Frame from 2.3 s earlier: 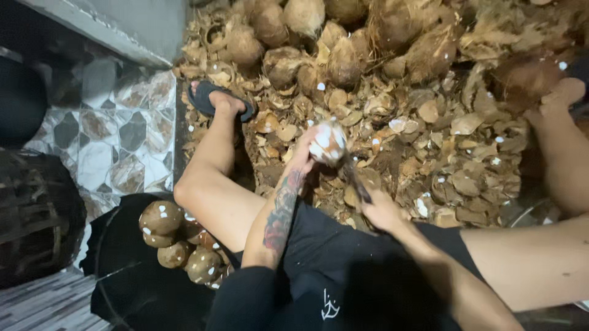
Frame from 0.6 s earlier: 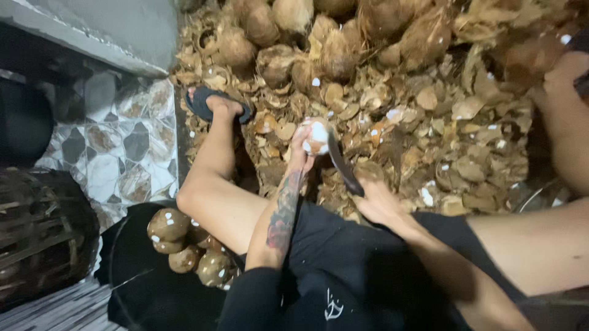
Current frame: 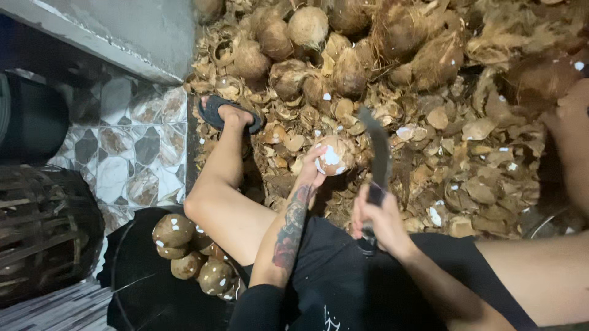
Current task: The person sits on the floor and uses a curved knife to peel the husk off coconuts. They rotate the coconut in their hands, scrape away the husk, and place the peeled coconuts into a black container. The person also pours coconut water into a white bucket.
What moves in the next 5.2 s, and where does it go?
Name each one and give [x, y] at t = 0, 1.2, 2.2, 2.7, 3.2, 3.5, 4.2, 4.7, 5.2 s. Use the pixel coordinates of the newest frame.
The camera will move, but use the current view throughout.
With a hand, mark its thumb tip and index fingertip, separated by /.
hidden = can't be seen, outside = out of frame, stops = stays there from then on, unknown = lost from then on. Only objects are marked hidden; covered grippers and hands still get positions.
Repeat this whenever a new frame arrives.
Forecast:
shelled coconut with large white patches: [334, 155] [346, 124] outside outside outside outside outside outside outside
curved knife: [379, 170] [461, 169] outside outside outside outside outside outside outside
left hand: [327, 144]/[330, 143] [329, 109]/[355, 113] outside outside outside outside outside outside outside
right hand: [359, 216]/[366, 219] [447, 227]/[456, 226] outside [586, 305]/outside outside outside outside outside outside

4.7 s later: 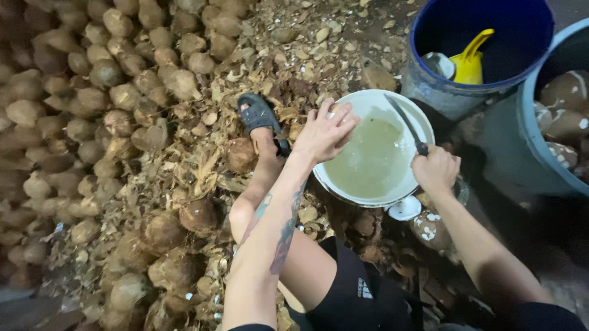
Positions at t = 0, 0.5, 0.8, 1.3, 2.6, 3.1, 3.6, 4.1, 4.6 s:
shelled coconut with large white patches: [337, 124] [310, 100] [206, 114] outside outside outside outside stops
curved knife: [409, 126] [407, 120] [397, 135] [186, 257] hidden [219, 303] stops
brown coconut: [175, 271] [175, 271] [175, 271] [175, 271] [175, 271] [175, 271] [175, 271] [175, 271] [182, 281]
left hand: [341, 152]/[352, 128] [305, 82]/[294, 83] [173, 120]/[185, 104] outside outside outside outside outside outside
right hand: [424, 164]/[420, 163] [422, 156]/[425, 153] [386, 144]/[384, 138] [215, 267]/[211, 256] outside outside outside [182, 288]/[185, 261] [165, 289]/[183, 256]

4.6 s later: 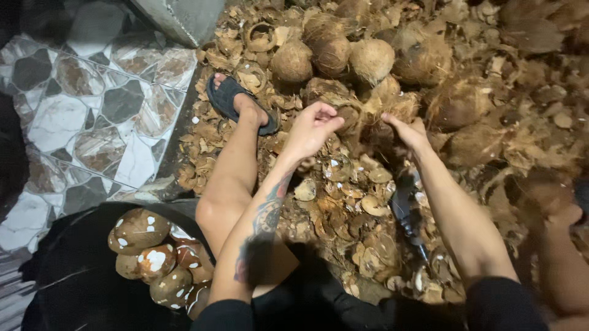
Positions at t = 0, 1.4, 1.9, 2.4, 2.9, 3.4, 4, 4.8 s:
brown coconut: [387, 127] [448, 239] [472, 260] [465, 265] [496, 287] [485, 265] [446, 277] [470, 278]
tuft of coconut husk fibers: hidden hidden hidden [449, 192] [481, 188] [463, 201] [439, 219] [532, 250]
left hand: [345, 130]/[339, 120] [402, 227]/[397, 181] [392, 214]/[395, 186] [396, 219]/[406, 193] [375, 219]/[404, 199] [386, 183]/[387, 185] [411, 223]/[416, 211] [436, 255]/[449, 221]
right hand: [386, 113]/[410, 119] [406, 187]/[412, 179] [421, 209]/[421, 209] [452, 190]/[449, 194] [520, 184]/[527, 185] [417, 200]/[425, 188] [476, 194]/[446, 200] outside/[572, 236]

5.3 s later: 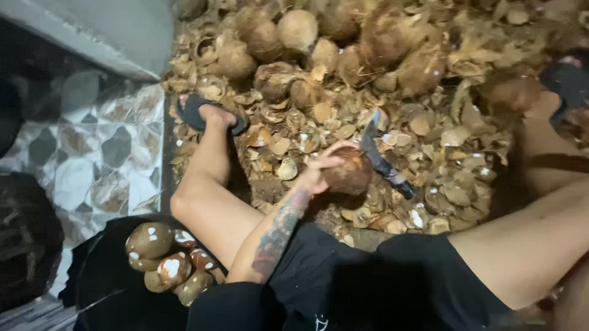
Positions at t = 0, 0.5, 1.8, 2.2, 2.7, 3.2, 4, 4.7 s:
curved knife: [377, 158] [377, 158] [417, 153] [348, 202] [346, 198] [395, 259] [374, 198] [362, 206]
brown coconut: [347, 171] [321, 158] [312, 156] [317, 163] [318, 156] [317, 162] [311, 165] [320, 165]
left hand: [338, 164]/[358, 152] [305, 145]/[322, 144] [300, 140]/[313, 143] [310, 142]/[315, 141] [311, 140]/[312, 139] [306, 142]/[319, 149] [300, 144]/[315, 147] [315, 146]/[315, 143]

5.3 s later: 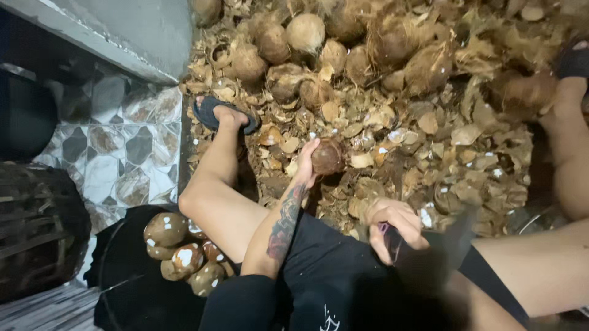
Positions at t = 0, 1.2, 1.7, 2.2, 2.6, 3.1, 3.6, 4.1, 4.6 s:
curved knife: [433, 253] [402, 255] [432, 267] [441, 270] [372, 182] [370, 185] [370, 182] [372, 200] [360, 194]
left hand: [319, 143]/[321, 143] [315, 145]/[323, 148] [321, 141]/[326, 146] [316, 151]/[323, 145] [303, 137]/[310, 137] [309, 150]/[315, 147] [305, 135]/[318, 150] [304, 143]/[318, 145] [319, 149]/[322, 141]
right hand: [367, 227]/[374, 234] [370, 229]/[371, 237] [367, 228]/[369, 222] [361, 218]/[364, 219] [369, 223]/[374, 228] [367, 224]/[372, 220] [368, 226]/[370, 232] [362, 225]/[370, 244] [354, 225]/[364, 239]

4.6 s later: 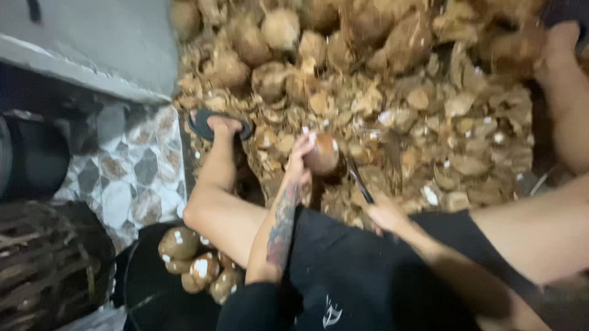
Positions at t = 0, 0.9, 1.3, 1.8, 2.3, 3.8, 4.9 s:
curved knife: [358, 179] [434, 232] [371, 153] [364, 173] [366, 184] [351, 176] [347, 174]
left hand: [311, 141]/[314, 133] [313, 144]/[318, 146] [304, 142]/[316, 142] [298, 135]/[312, 133] [306, 134]/[318, 135] [312, 139]/[316, 138] [312, 138]/[312, 132]
right hand: [356, 211]/[368, 223] [367, 228]/[379, 225] [367, 209]/[374, 199] [369, 214]/[369, 211] [364, 213]/[365, 218] [365, 208]/[376, 218] [358, 210]/[361, 206]

